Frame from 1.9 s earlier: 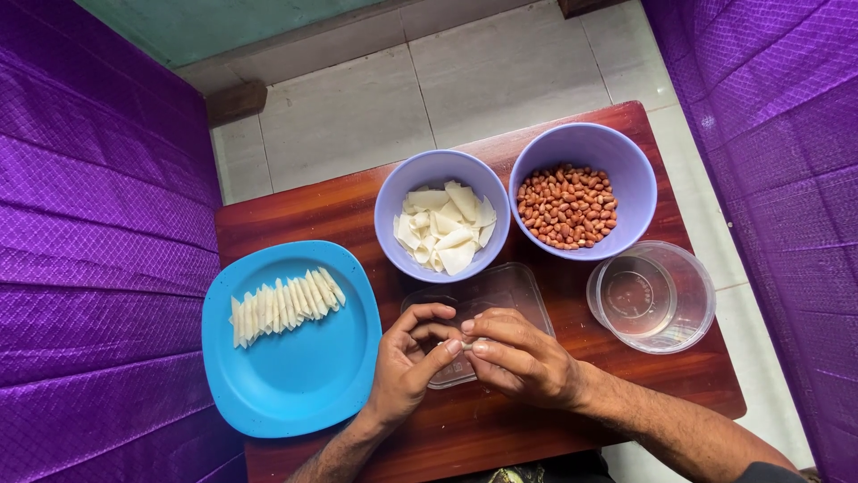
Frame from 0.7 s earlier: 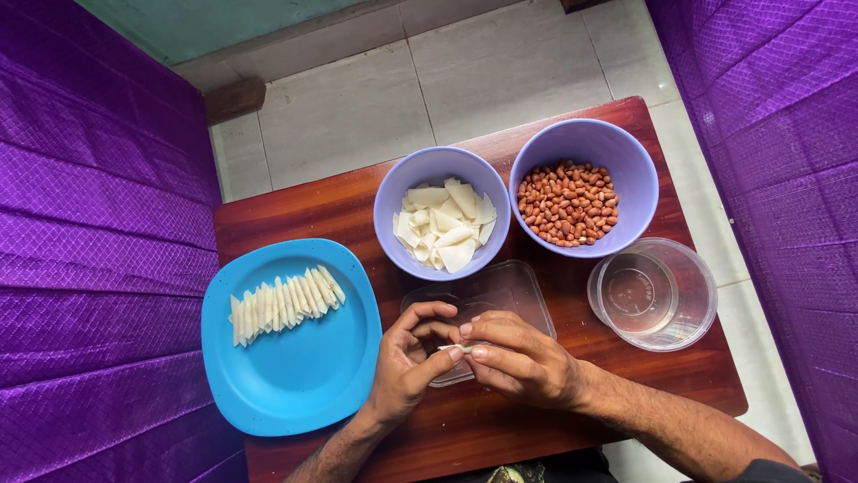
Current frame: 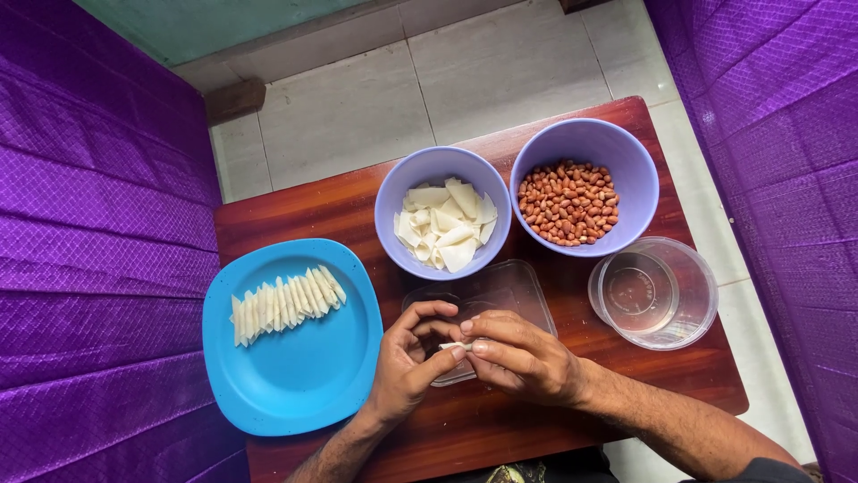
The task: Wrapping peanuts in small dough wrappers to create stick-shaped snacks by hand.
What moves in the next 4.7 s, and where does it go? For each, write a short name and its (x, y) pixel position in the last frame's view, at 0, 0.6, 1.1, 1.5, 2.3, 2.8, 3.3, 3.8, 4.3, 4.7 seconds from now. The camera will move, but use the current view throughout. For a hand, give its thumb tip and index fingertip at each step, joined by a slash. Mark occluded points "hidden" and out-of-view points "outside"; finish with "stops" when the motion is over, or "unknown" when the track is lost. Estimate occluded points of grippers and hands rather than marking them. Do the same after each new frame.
rolled dough stick: (457, 346) (452, 350) (428, 376) (385, 341) (326, 290) (329, 287) (326, 286) (322, 280) stops
left hand: (463, 350)/(455, 312) (455, 348)/(450, 308) (431, 376)/(426, 337) (361, 382)/(351, 374) (308, 366)/(296, 354) (312, 360)/(308, 356) (310, 362)/(305, 358) (333, 347)/(299, 300) (365, 354)/(318, 287) (364, 320)/(339, 277)
right hand: (469, 355)/(479, 349) (457, 356)/(454, 333) (437, 375)/(418, 357) (364, 384)/(348, 377) (321, 273)/(326, 282) (326, 270)/(319, 270) (324, 269)/(317, 263) (348, 228)/(343, 210) (445, 239)/(418, 191) (439, 235)/(432, 224)

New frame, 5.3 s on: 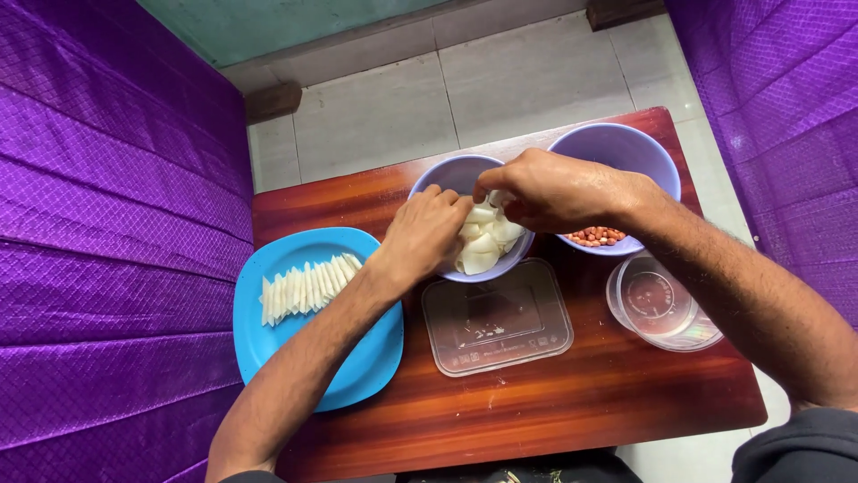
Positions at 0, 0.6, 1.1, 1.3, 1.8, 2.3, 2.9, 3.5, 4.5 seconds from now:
flat white dough wrapper: (485, 209) (462, 207) (463, 211) (454, 208) (463, 217) (482, 236) (499, 274) (499, 306) (506, 342)
left hand: (457, 242)/(464, 210) (457, 191)/(460, 194) (457, 192)/(464, 210) (471, 218)/(470, 207) (471, 230)/(471, 219) (488, 247)/(476, 252) (497, 298)/(484, 311) (489, 294)/(489, 281) (504, 338)/(499, 336)
right hand: (514, 211)/(492, 204) (496, 209)/(482, 202) (472, 214)/(468, 204) (476, 214)/(475, 210) (483, 232)/(474, 209) (493, 219)/(480, 228) (518, 254)/(505, 261) (510, 331)/(500, 321) (518, 347)/(526, 336)

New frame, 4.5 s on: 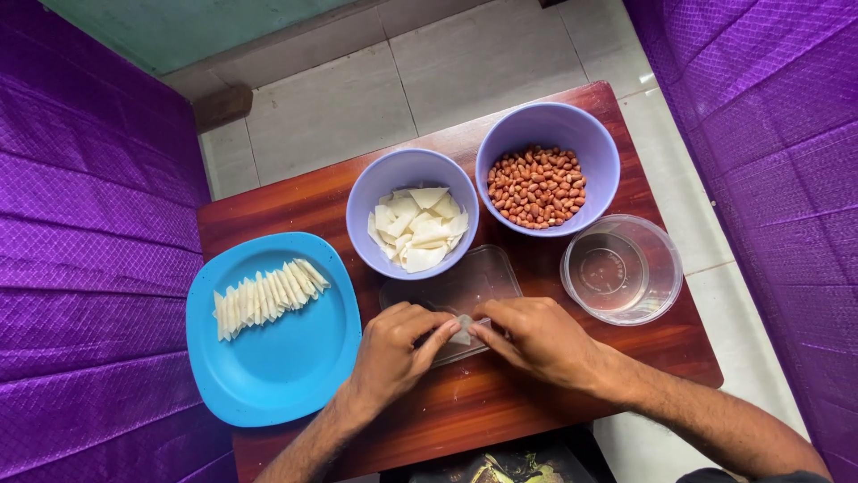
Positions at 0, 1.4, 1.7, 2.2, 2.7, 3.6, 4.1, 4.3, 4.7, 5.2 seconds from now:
flat white dough wrapper: (461, 330) (468, 310) (461, 316) stops
left hand: (457, 326)/(453, 324) (472, 315)/(469, 310) (506, 319)/(494, 324) (512, 202)/(511, 171) (516, 195)/(523, 176) (493, 166)/(508, 167) (491, 164)/(505, 164) (494, 162)/(510, 165) (496, 165)/(509, 171) (506, 193)/(513, 170)
right hand: (474, 333)/(482, 322) (546, 223)/(516, 159) (534, 208)/(497, 178) (551, 150)/(525, 140) (562, 164)/(544, 145) (557, 211)/(531, 169) (549, 178)/(527, 159) (558, 152)/(528, 142) (557, 158)/(541, 149) (578, 166)/(557, 157)

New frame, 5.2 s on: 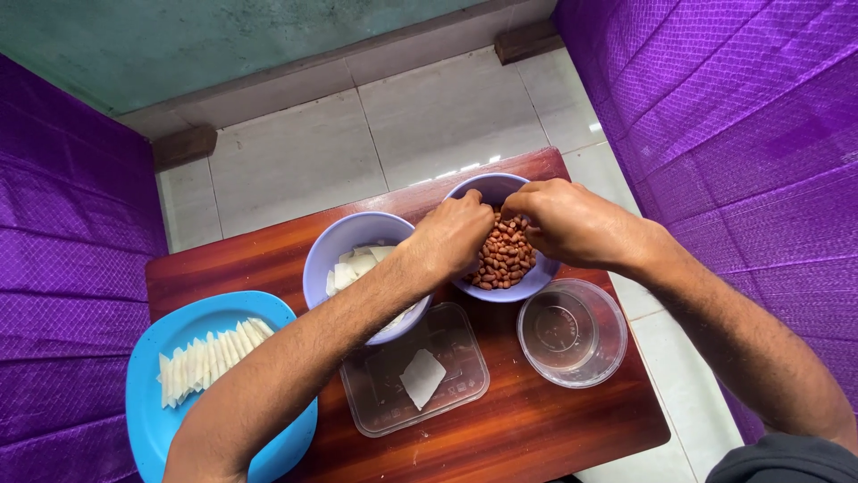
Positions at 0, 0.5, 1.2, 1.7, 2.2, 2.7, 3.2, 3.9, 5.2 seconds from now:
left hand: (467, 250)/(474, 227) (479, 261)/(479, 229) (462, 233)/(480, 213) (468, 245)/(486, 233) (492, 263)/(477, 259) (476, 262)/(467, 250) (477, 262)/(469, 251) (479, 262)/(468, 252) (479, 247)/(494, 230)
right hand: (532, 231)/(513, 221) (511, 269)/(501, 240) (515, 232)/(499, 220) (517, 219)/(505, 216) (524, 214)/(510, 214) (521, 217)/(521, 221) (515, 214)/(522, 219) (505, 219)/(513, 224) (519, 213)/(519, 206)

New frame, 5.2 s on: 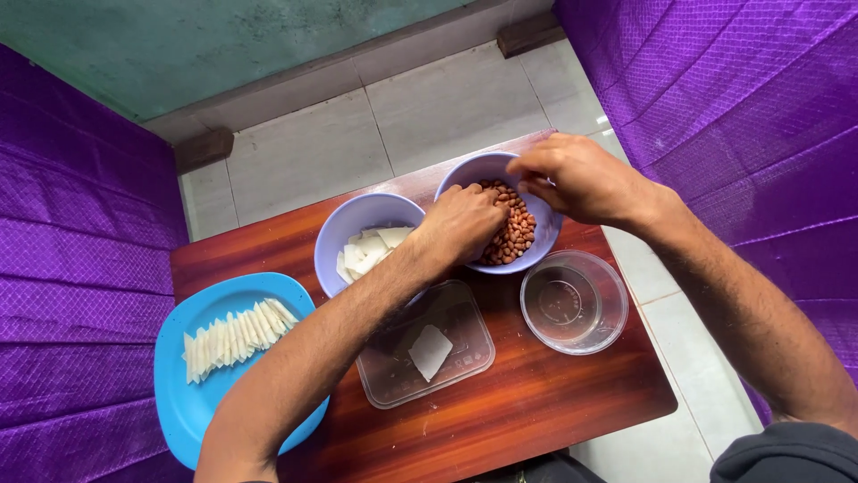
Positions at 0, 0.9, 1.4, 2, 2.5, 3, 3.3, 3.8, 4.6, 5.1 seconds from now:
flat white dough wrapper: (430, 352) (430, 352) (430, 352) (430, 352) (415, 332) stops
pinch of peanuts: (520, 180) (521, 185) (527, 192) (443, 371) hidden hidden hidden hidden hidden hidden
left hand: (483, 228)/(498, 212) (513, 241)/(517, 217) (486, 246)/(488, 231) (429, 389)/(426, 373) (415, 362)/(408, 349) (411, 362)/(407, 351) (414, 362)/(412, 357) (415, 355)/(413, 354) stops
right hand: (521, 189)/(520, 182) (525, 188)/(518, 179) (532, 194)/(521, 183) (450, 381)/(447, 377) (430, 352)/(423, 352) (427, 354)/(420, 354) (426, 352)/(421, 352) stops

